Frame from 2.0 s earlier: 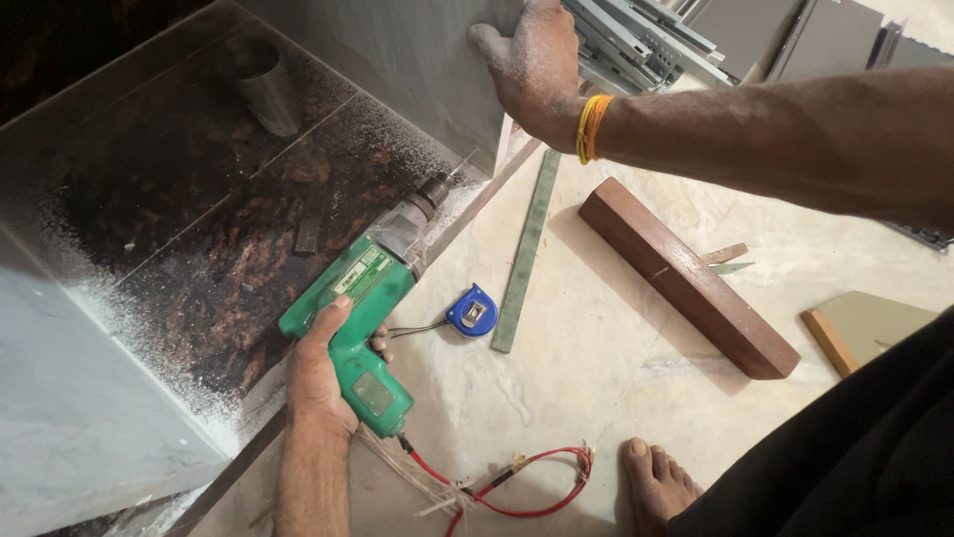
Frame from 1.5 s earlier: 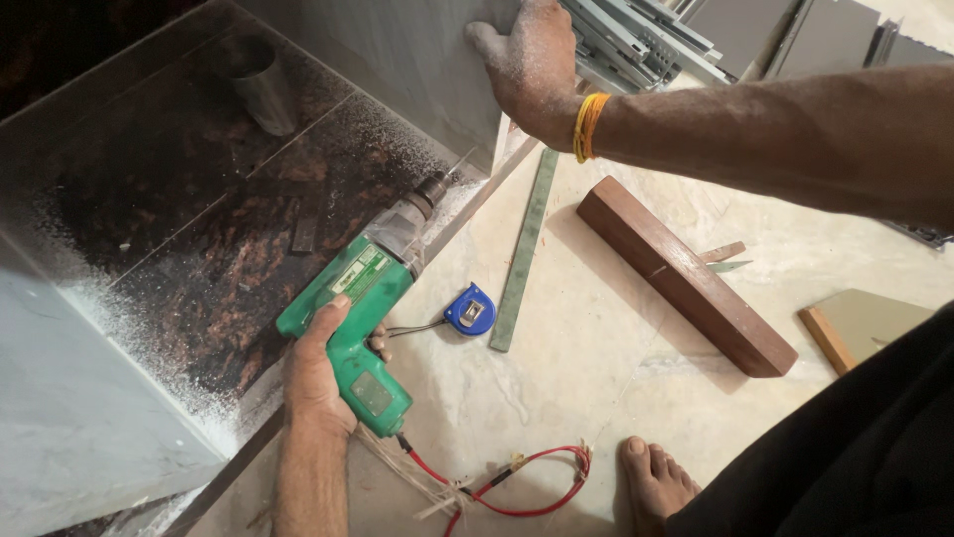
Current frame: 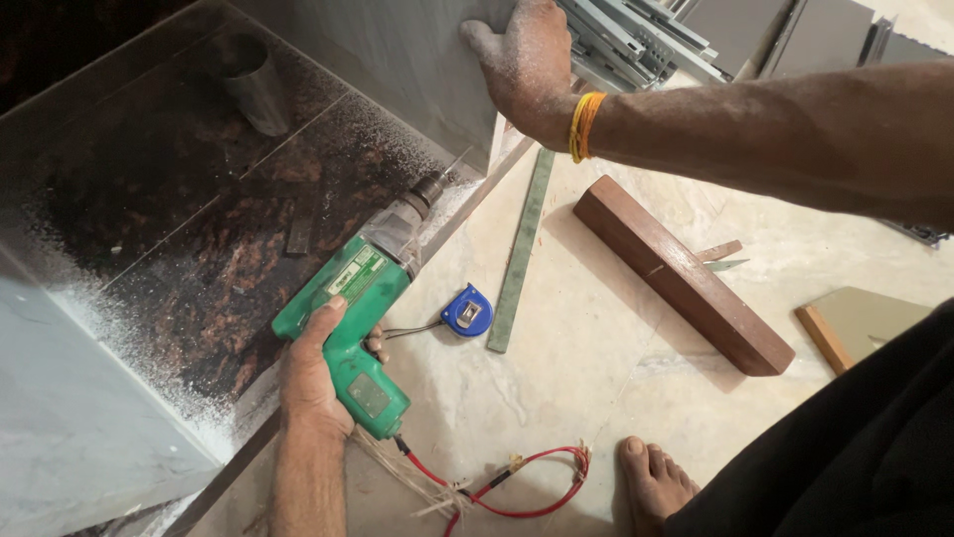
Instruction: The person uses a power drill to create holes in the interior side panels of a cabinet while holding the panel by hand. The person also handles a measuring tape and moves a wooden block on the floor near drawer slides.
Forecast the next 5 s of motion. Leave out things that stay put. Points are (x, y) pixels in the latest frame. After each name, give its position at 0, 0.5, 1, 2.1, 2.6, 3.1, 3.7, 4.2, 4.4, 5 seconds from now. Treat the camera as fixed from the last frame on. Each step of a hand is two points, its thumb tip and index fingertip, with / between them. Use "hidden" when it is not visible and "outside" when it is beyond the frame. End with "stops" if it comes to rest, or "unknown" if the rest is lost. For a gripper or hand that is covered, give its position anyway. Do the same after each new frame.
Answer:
right hand: (630, 466)/(634, 441) (629, 465)/(633, 442) (630, 464)/(635, 441) (630, 464)/(634, 441) (631, 465)/(634, 444) (510, 136)/(541, 98) (472, 22)/outside stops

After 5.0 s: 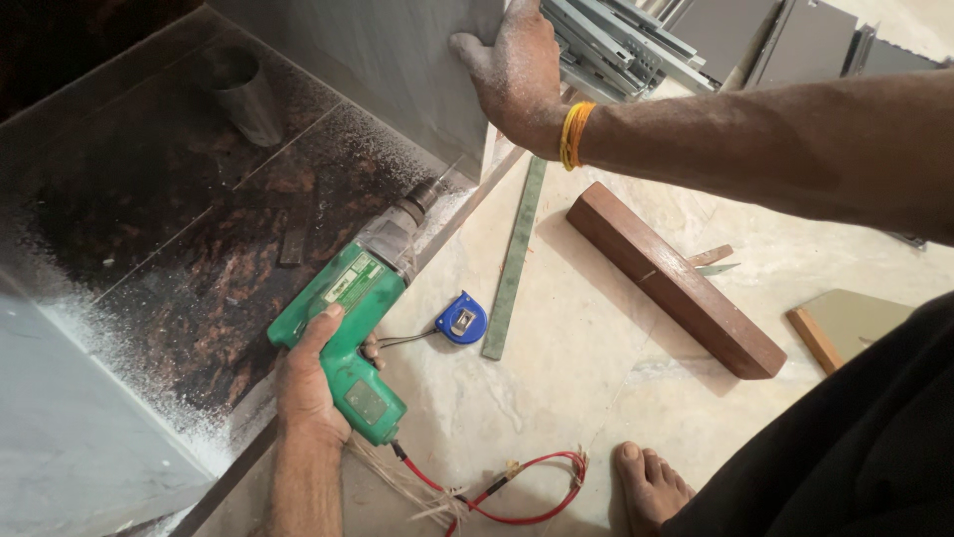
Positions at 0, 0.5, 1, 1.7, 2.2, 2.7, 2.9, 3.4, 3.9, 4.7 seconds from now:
green corded power drill: (352, 307) (351, 308) (350, 307) (352, 306) (353, 308) (357, 300) (376, 267) (353, 305) (336, 312) (366, 299)
left hand: (334, 309)/(353, 309) (334, 310)/(352, 308) (333, 309)/(350, 307) (334, 307)/(351, 306) (337, 309)/(354, 305) (345, 298)/(357, 294) (364, 276)/(379, 275) (336, 307)/(353, 302) (319, 322)/(335, 314) (352, 303)/(360, 300)
right hand: (457, 38)/(502, 10) (458, 39)/(503, 13) (458, 38)/(504, 16) (459, 38)/(503, 15) (461, 38)/(505, 14) (461, 37)/(508, 10) (456, 42)/outside (462, 43)/outside (463, 47)/outside (463, 46)/outside

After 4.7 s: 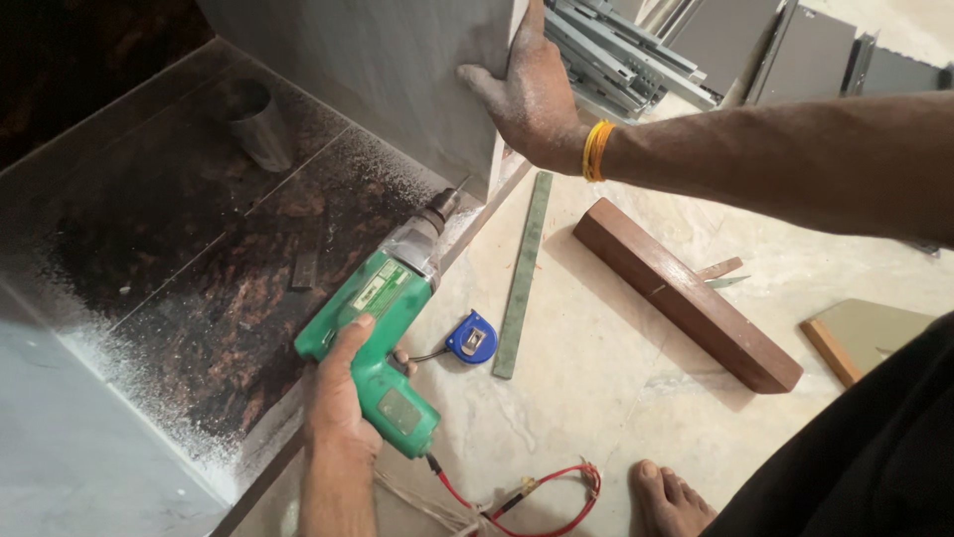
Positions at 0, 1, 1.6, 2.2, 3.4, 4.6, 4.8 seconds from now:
green corded power drill: (377, 315) (372, 317) (328, 355) (275, 328) (255, 311) stops
steel tumbler: (259, 125) (259, 125) (259, 125) (259, 125) (259, 125) (236, 115) (223, 120)
left hand: (364, 320)/(372, 315) (359, 322)/(367, 320) (306, 373)/(326, 365) (232, 345)/(273, 332) (209, 316)/(261, 319) (216, 309)/(264, 321) (218, 316)/(273, 321)
right hand: (469, 68)/(517, 4) (471, 71)/(513, 4) (477, 64)/(516, 7) (484, 71)/(524, 11) (502, 84)/(514, 44) (216, 144)/(239, 122) (199, 122)/(216, 84)

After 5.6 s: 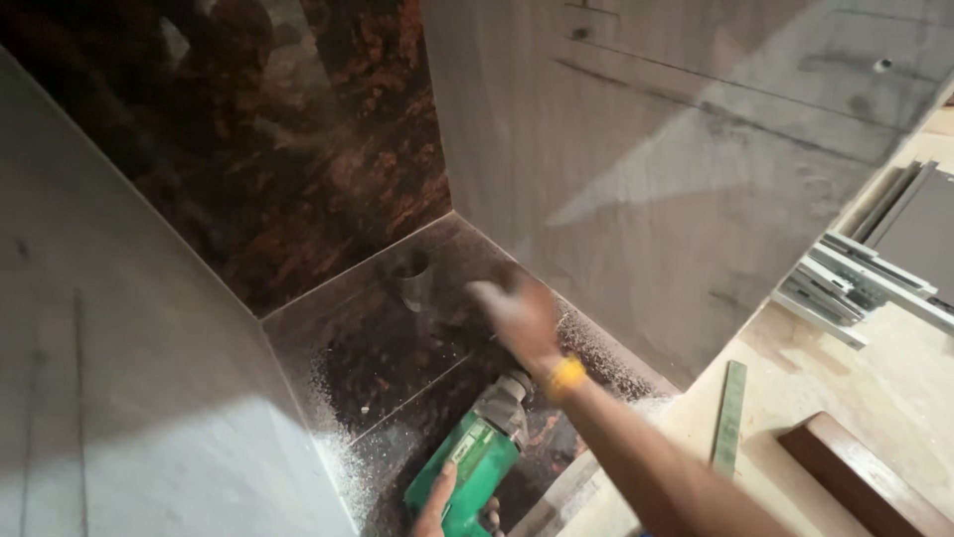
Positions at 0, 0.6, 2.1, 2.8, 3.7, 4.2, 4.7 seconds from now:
green corded power drill: (474, 467) (465, 444) (437, 380) stops
left hand: (449, 458)/(482, 467) (444, 444)/(470, 447) (427, 395)/(440, 392) (431, 395)/(444, 391) (445, 405)/(449, 402) (443, 405)/(445, 400) (437, 400)/(443, 403)
right hand: (478, 290)/(493, 286) (518, 347)/(509, 359) (502, 302)/(495, 310) (505, 304)/(498, 313) (481, 310)/(480, 320) (480, 310)/(480, 320) (481, 308)/(487, 315)

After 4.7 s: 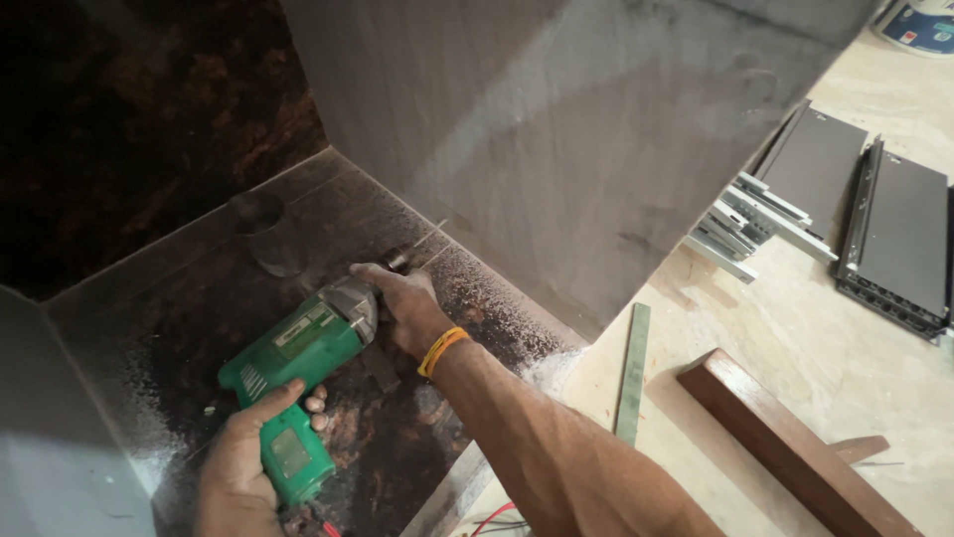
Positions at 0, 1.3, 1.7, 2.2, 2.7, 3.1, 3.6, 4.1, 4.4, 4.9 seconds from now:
left hand: (298, 383)/(311, 384) (297, 381)/(302, 374) stops

